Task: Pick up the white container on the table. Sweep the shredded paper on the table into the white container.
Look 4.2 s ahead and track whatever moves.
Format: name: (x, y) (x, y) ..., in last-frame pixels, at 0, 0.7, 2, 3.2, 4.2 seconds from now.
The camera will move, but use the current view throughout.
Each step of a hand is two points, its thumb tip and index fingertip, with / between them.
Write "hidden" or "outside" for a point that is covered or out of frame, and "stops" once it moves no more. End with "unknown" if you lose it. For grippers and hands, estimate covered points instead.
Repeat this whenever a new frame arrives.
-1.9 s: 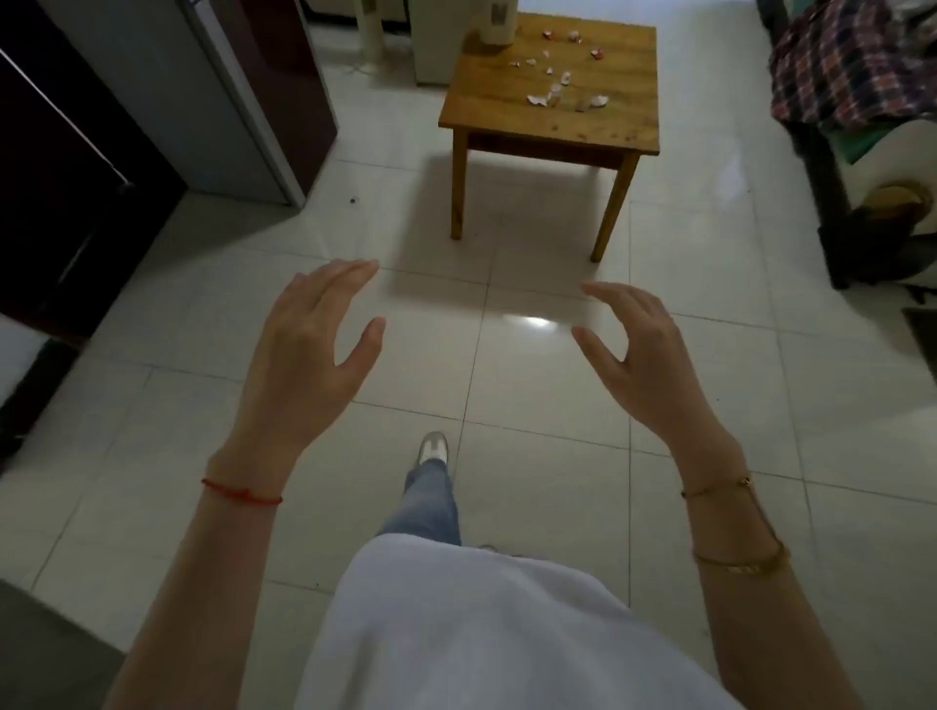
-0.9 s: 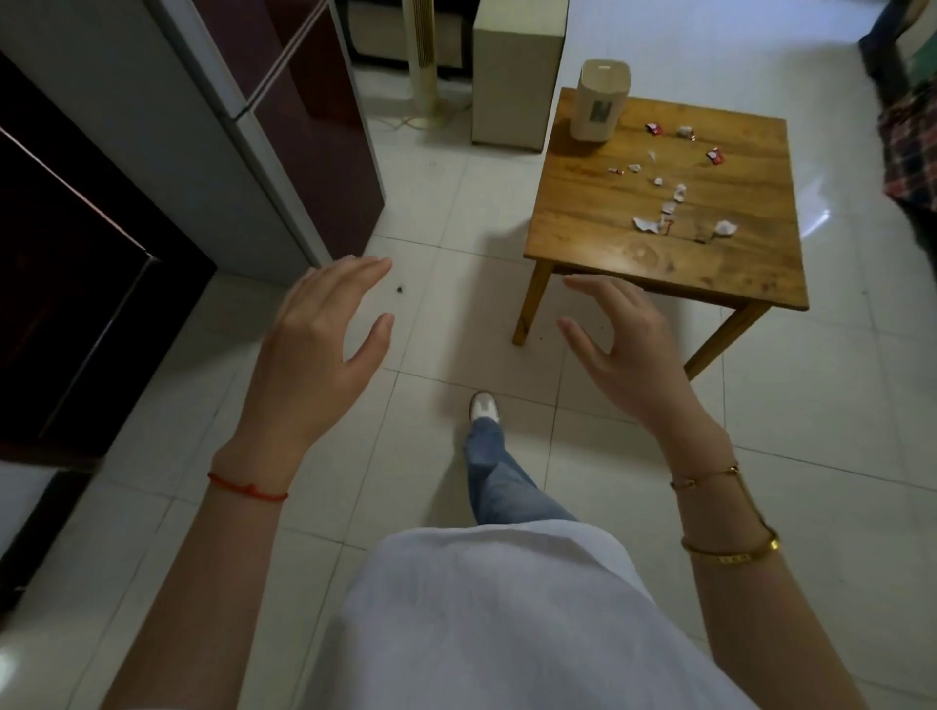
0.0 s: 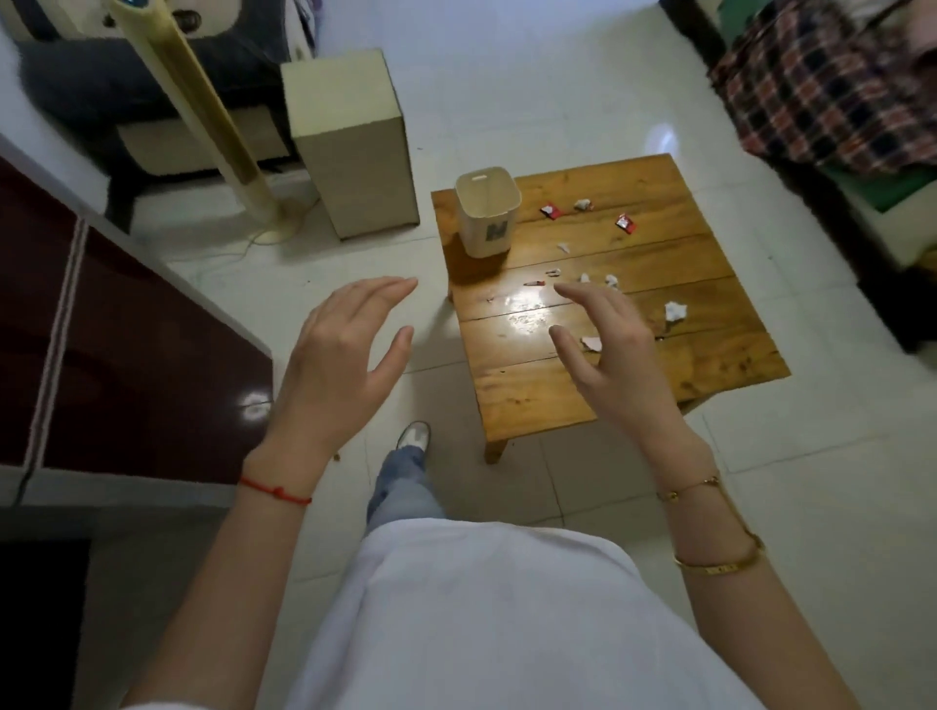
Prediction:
white plastic container: (488, 211) (488, 211) (495, 204) (582, 370) (618, 448)
left hand: (406, 327)/(408, 282) (445, 180)/(461, 162) (473, 205)/(473, 207) (551, 371)/(548, 362) (596, 459)/(587, 443)
right hand: (555, 328)/(560, 291) (542, 247)/(561, 231) (541, 252)/(553, 244) (611, 335)/(604, 317) (621, 364)/(612, 343)

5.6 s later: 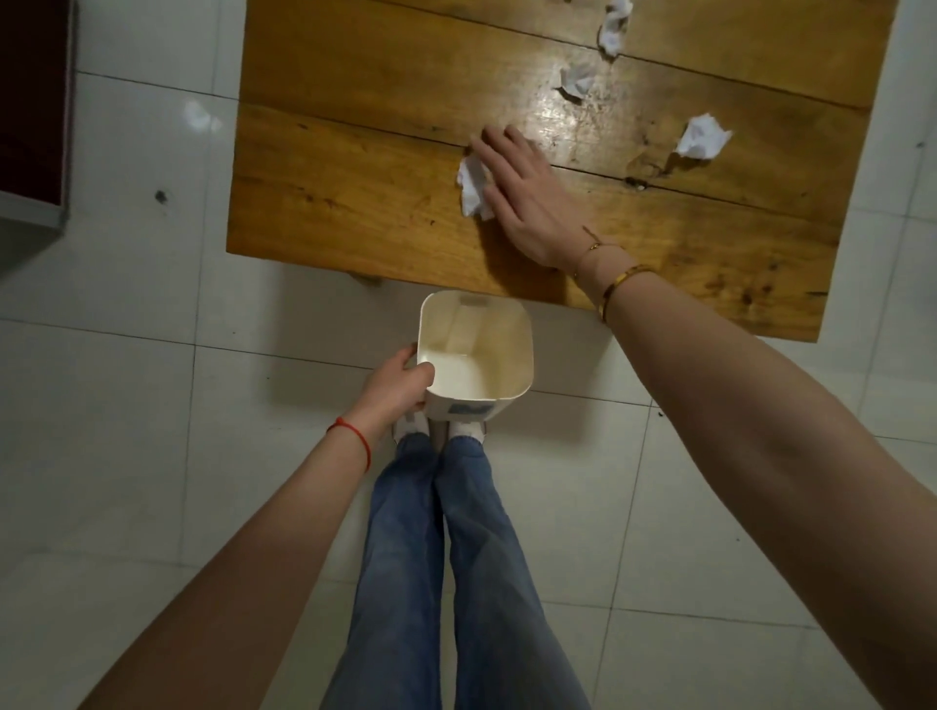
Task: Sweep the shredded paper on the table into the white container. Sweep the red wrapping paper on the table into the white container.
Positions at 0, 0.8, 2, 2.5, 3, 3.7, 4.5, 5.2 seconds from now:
white plastic container: (476, 353) (472, 361) (689, 378) (674, 392) (659, 367) (674, 399) outside outside
flat white paper scrap: (474, 187) (453, 356) (651, 393) (650, 402) (636, 379) hidden hidden hidden
left hand: (428, 374)/(426, 347) (436, 371)/(446, 355) (642, 399)/(616, 359) (641, 421)/(615, 388) (626, 394)/(602, 362) (652, 420)/(635, 394) (906, 380)/(868, 361) outside
right hand: (485, 185)/(478, 139) (464, 363)/(444, 327) (776, 226)/(781, 170) (734, 177)/(724, 127) (691, 195)/(679, 151) (704, 400)/(675, 354) outside outside

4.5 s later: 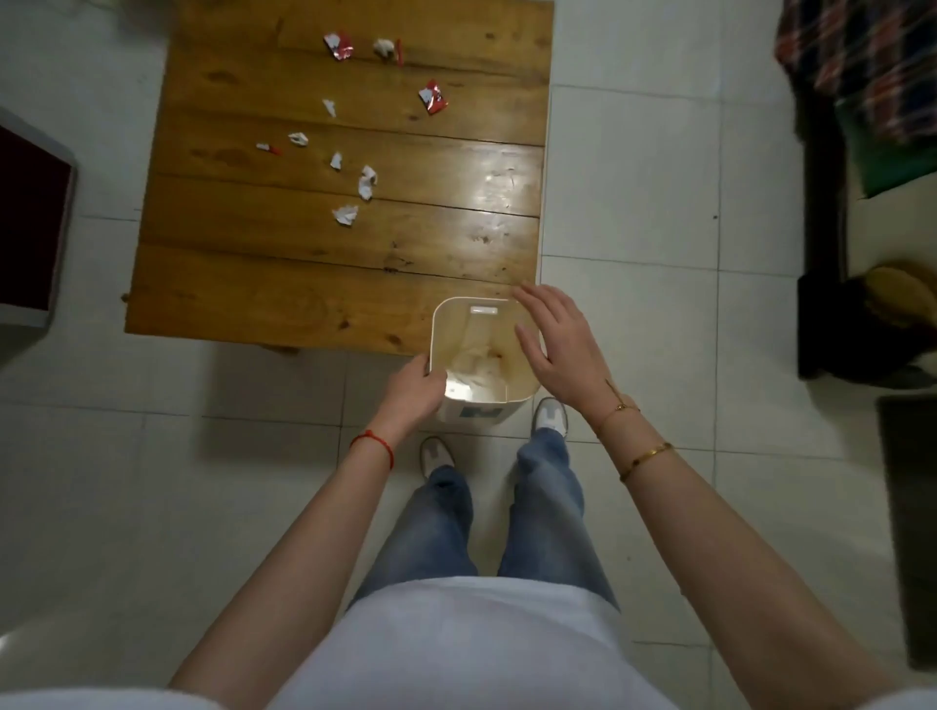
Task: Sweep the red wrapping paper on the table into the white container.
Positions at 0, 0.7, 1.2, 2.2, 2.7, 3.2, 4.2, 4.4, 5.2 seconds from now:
white plastic container: (483, 356) (706, 213) (726, 104) (617, 22) (616, 81) (583, 128) (577, 148) (570, 156) (565, 162)
red and white candy wrapper: (432, 98) (432, 98) (432, 98) (432, 98) (432, 98) (429, 99) (556, 152) (560, 157) (552, 169)
left hand: (439, 365)/(449, 360) (665, 242)/(668, 232) (690, 128)/(684, 123) (619, 56)/(606, 67) (627, 109)/(602, 116) (591, 156)/(567, 163) (581, 163)/(571, 164) (579, 172)/(567, 178) (575, 189)/(555, 203)
right hand: (521, 324)/(519, 293) (817, 158)/(807, 118) (815, 19)/outside outside (524, 9)/(490, 8) (462, 80)/(427, 78) (571, 120)/(549, 138) (556, 120)/(532, 136) (370, 155)/(335, 153)

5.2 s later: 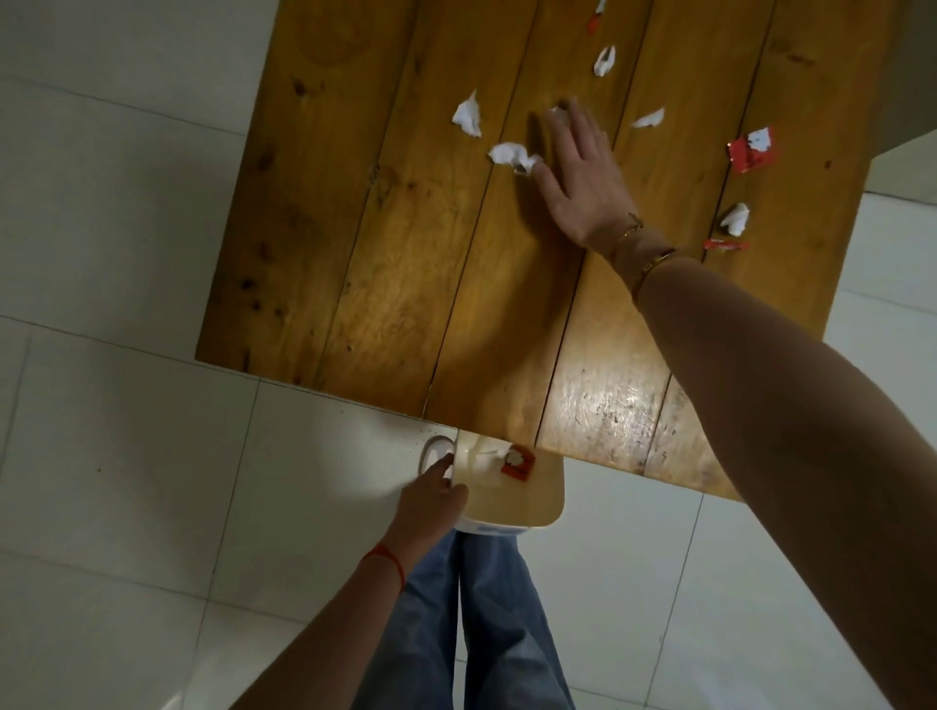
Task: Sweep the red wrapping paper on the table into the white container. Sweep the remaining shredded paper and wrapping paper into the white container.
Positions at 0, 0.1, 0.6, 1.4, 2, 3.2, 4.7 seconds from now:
white plastic container: (508, 483) (508, 483) (506, 482) (498, 489) (560, 586) outside outside
red and white candy wrapper: (517, 463) (517, 461) (516, 461) (543, 501) (573, 546) outside outside
triangular white paper scrap: (467, 116) (467, 116) (440, 152) (467, 467) hidden hidden hidden
left hand: (456, 490)/(457, 456) (455, 487)/(456, 454) (455, 488)/(459, 458) (461, 491)/(462, 468) (494, 631)/(501, 563) outside outside
right hand: (538, 162)/(554, 111) (534, 154)/(553, 102) (459, 207)/(449, 154) (496, 531)/(476, 477) (628, 611)/(627, 538) outside outside

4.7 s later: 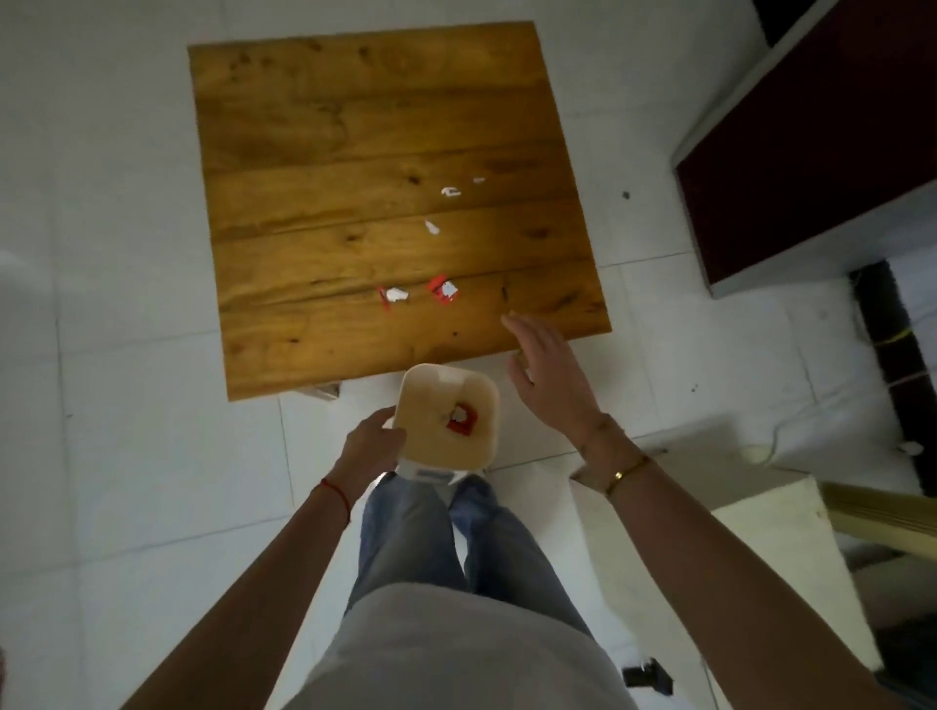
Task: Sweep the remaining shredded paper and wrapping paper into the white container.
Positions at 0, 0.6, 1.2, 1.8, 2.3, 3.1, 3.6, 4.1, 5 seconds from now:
white plastic container: (445, 420) (440, 409) (436, 399) (442, 393) (438, 404) (464, 364) (525, 305) (673, 218) (637, 153)
red and white candy wrapper: (461, 419) (449, 404) (446, 404) (443, 404) (440, 417) (464, 382) (528, 325) (688, 232) (651, 163)
red and white candy wrapper: (444, 288) (438, 291) (428, 384) (451, 387) (460, 378) (479, 359) (533, 304) (666, 216) (623, 157)
white wad with red wrapper strip: (394, 296) (394, 296) (394, 296) (388, 303) (404, 321) (440, 360) (498, 302) (650, 226) (618, 171)
left hand: (398, 436)/(400, 411) (407, 425)/(406, 411) (415, 404)/(410, 397) (414, 406)/(409, 396) (419, 415)/(412, 411) (423, 387)/(413, 366) (488, 334)/(476, 313) (664, 256)/(638, 249) (647, 181)/(613, 189)
right hand: (510, 352)/(510, 320) (438, 301)/(434, 270) (441, 391)/(420, 367) (397, 319)/(380, 289) (439, 409)/(420, 385) (530, 355)/(535, 319) (607, 294)/(607, 258) (752, 160)/(732, 128) (621, 68)/(586, 56)

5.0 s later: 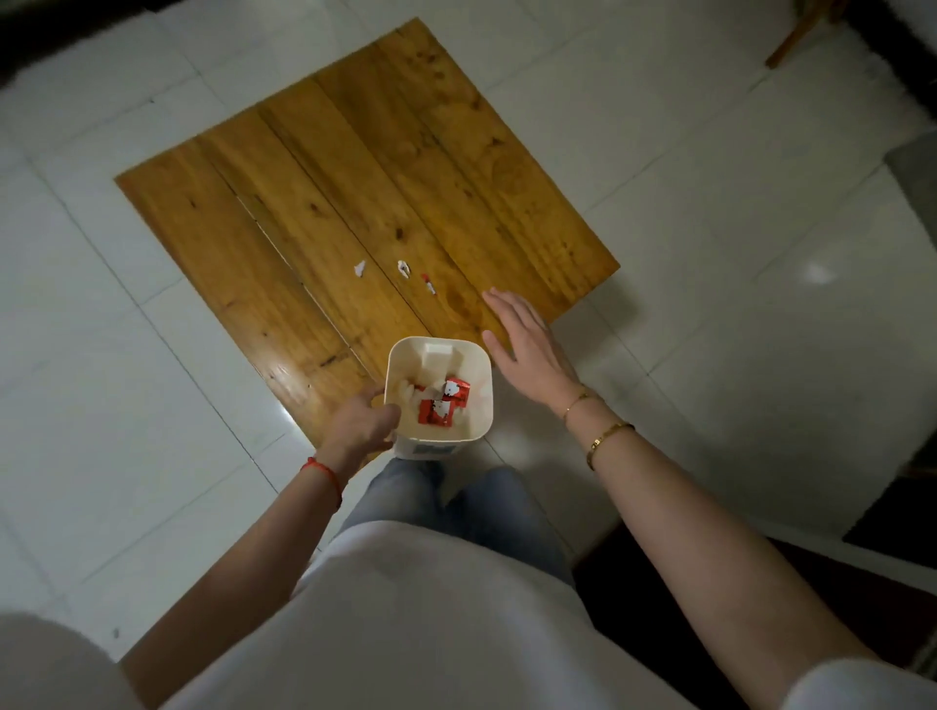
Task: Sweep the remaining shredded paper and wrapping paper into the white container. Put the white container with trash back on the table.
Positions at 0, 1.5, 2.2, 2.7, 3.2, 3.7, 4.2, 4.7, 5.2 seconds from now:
white plastic container: (438, 394) (497, 406) (491, 401) (489, 400) (489, 405) (503, 405) (466, 358) (349, 285) (336, 270)
red and white candy wrapper: (435, 413) (497, 412) (491, 403) (487, 402) (490, 415) (509, 414) (476, 364) (362, 291) (347, 274)
red and white candy wrapper: (455, 391) (498, 395) (489, 386) (485, 385) (496, 390) (509, 395) (476, 339) (360, 268) (347, 253)
white wad with red wrapper strip: (417, 386) (479, 406) (473, 398) (468, 398) (477, 404) (487, 411) (451, 358) (335, 286) (321, 268)
thin white paper sliver: (359, 268) (359, 268) (359, 268) (356, 272) (469, 406) hidden hidden hidden hidden
left hand: (398, 414)/(397, 391) (486, 433)/(468, 424) (480, 420)/(462, 422) (476, 419)/(457, 418) (480, 424)/(464, 423) (493, 442)/(474, 431) (446, 391)/(441, 384) (325, 306)/(332, 310) (308, 283)/(300, 291)
right hand: (486, 329)/(488, 293) (422, 312)/(403, 287) (430, 329)/(406, 310) (376, 296)/(354, 275) (492, 416)/(470, 409) (520, 392)/(506, 354) (503, 343)/(487, 332) (385, 271)/(375, 257) (367, 258)/(374, 244)

